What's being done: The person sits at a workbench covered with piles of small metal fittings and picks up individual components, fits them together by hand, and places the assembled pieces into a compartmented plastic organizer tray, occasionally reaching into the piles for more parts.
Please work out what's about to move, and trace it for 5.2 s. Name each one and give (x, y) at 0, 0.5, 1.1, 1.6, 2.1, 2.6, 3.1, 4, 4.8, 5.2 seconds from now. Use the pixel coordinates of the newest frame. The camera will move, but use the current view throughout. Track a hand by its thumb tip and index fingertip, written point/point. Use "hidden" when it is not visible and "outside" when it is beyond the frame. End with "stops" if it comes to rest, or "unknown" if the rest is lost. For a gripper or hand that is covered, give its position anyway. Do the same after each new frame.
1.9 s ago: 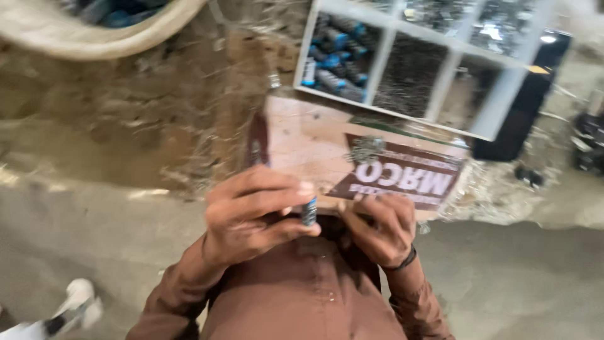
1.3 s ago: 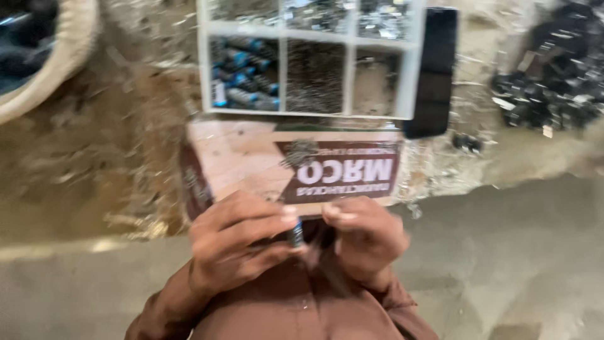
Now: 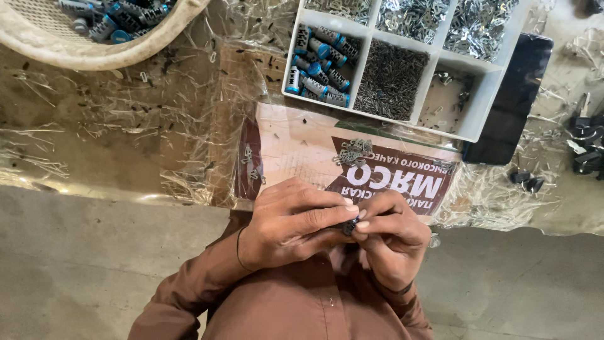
grey lock cylinder with blue cap: (350, 226) (326, 210) (312, 214) (346, 225) (355, 224) (337, 204) (343, 206) (364, 220) (368, 232) (361, 223)
left hand: (347, 240)/(352, 211) (324, 222)/(323, 193) (317, 228)/(308, 195) (344, 243)/(343, 207) (352, 239)/(357, 205) (338, 226)/(336, 188) (343, 226)/(342, 188) (360, 233)/(364, 201) (361, 244)/(372, 219) (359, 237)/(363, 208)
right hand: (356, 232)/(361, 228) (349, 222)/(363, 207) (341, 241)/(341, 239) (379, 233)/(385, 227) (361, 225)/(367, 221) (346, 204)/(373, 179) (360, 229)/(366, 211) (392, 228)/(402, 228) (378, 246)/(380, 220) (370, 219)/(432, 175)

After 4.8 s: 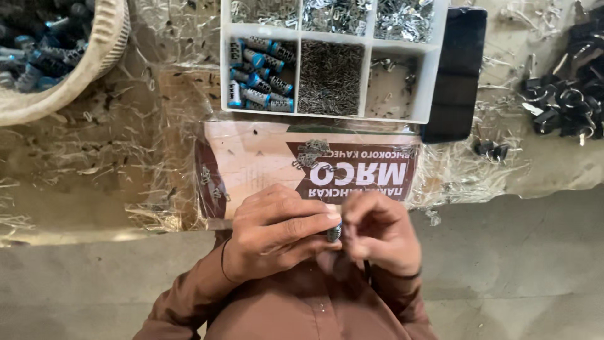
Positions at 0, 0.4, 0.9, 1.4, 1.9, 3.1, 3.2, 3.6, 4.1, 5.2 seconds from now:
grey lock cylinder with blue cap: (334, 229) (326, 222) (337, 228) (324, 223) (323, 223) (360, 208) (357, 207) (355, 211) (343, 206) hidden
key with black head: hidden hidden hidden hidden hidden (389, 208) (384, 212) (381, 211) (359, 205) hidden
left hand: (332, 242)/(334, 216) (328, 235)/(323, 207) (335, 239)/(335, 211) (324, 236)/(320, 208) (321, 232)/(320, 204) (353, 212)/(360, 197) (351, 212)/(358, 196) (348, 218)/(353, 201) (336, 218)/(330, 200) (271, 223)/(251, 211)
right hand: (352, 240)/(351, 214) (348, 213)/(399, 159) (359, 222)/(368, 219) (340, 225)/(345, 224) (331, 226)/(339, 223) (391, 218)/(406, 201) (381, 218)/(398, 200) (384, 219)/(398, 202) (353, 207)/(359, 194) (320, 242)/(317, 236)

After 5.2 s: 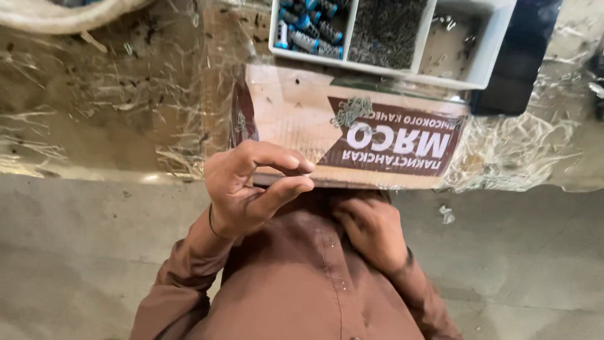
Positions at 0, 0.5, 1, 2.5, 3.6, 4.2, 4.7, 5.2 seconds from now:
left hand: (305, 177)/(287, 162) (309, 203)/(294, 186) (262, 185)/(250, 167) (285, 85)/(279, 41) (334, 5)/outside (303, 9)/outside (315, 13)/outside (332, 3)/outside
right hand: (341, 215)/(338, 209) (314, 185)/(314, 168) (338, 221)/(333, 214) (369, 138)/(378, 128) (356, 133)/(367, 127) (385, 110)/(392, 88) (387, 86)/(392, 88) (409, 82)/(416, 82)

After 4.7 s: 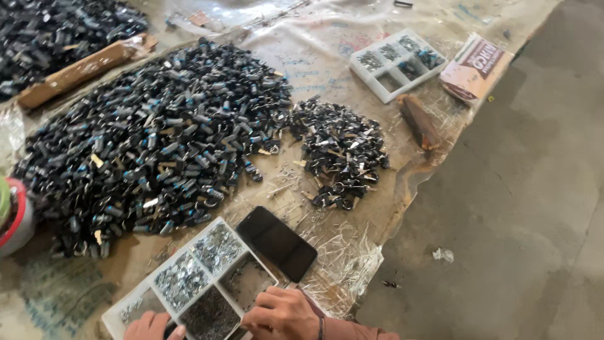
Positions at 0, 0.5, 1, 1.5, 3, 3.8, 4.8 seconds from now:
left hand: (194, 315)/(178, 297) (188, 321)/(193, 302) (188, 286)/(176, 301) (107, 297)/(125, 335) outside outside (203, 318)/(168, 297)
right hand: (249, 324)/(251, 323) (251, 318)/(251, 318) (247, 312)/(248, 308) (252, 304)/(253, 302) (257, 303)/(263, 297) (255, 306)/(259, 300) (249, 310)/(248, 301)

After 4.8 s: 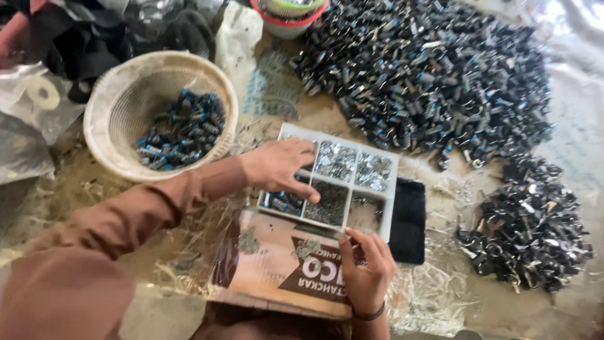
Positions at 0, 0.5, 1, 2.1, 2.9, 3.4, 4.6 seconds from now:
left hand: (314, 203)/(305, 165) (290, 194)/(281, 166) (304, 189)/(290, 156) (306, 183)/(301, 168) (303, 180)/(299, 158) (301, 184)/(304, 161) (314, 180)/(309, 166)

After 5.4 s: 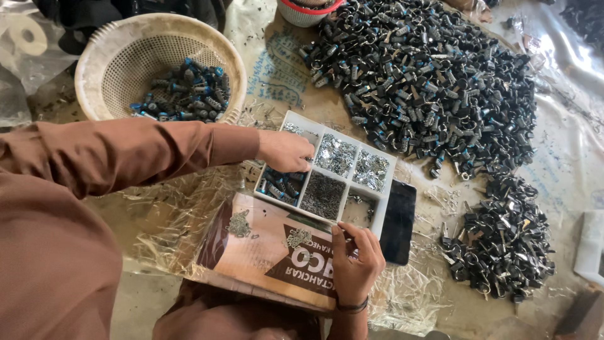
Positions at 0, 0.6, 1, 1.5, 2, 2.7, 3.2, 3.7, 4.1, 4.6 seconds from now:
second pinch of small metal wafers: hidden hidden hidden hidden (308, 148) (270, 169) (242, 217) stops
left hand: (313, 172)/(306, 165) (315, 171)/(310, 164) (310, 170)/(304, 164) (314, 169)/(308, 166) (310, 156)/(306, 153) (258, 179)/(262, 170) (224, 234)/(235, 218) (230, 224)/(227, 197) (255, 237)/(258, 216) (281, 176)/(286, 175)

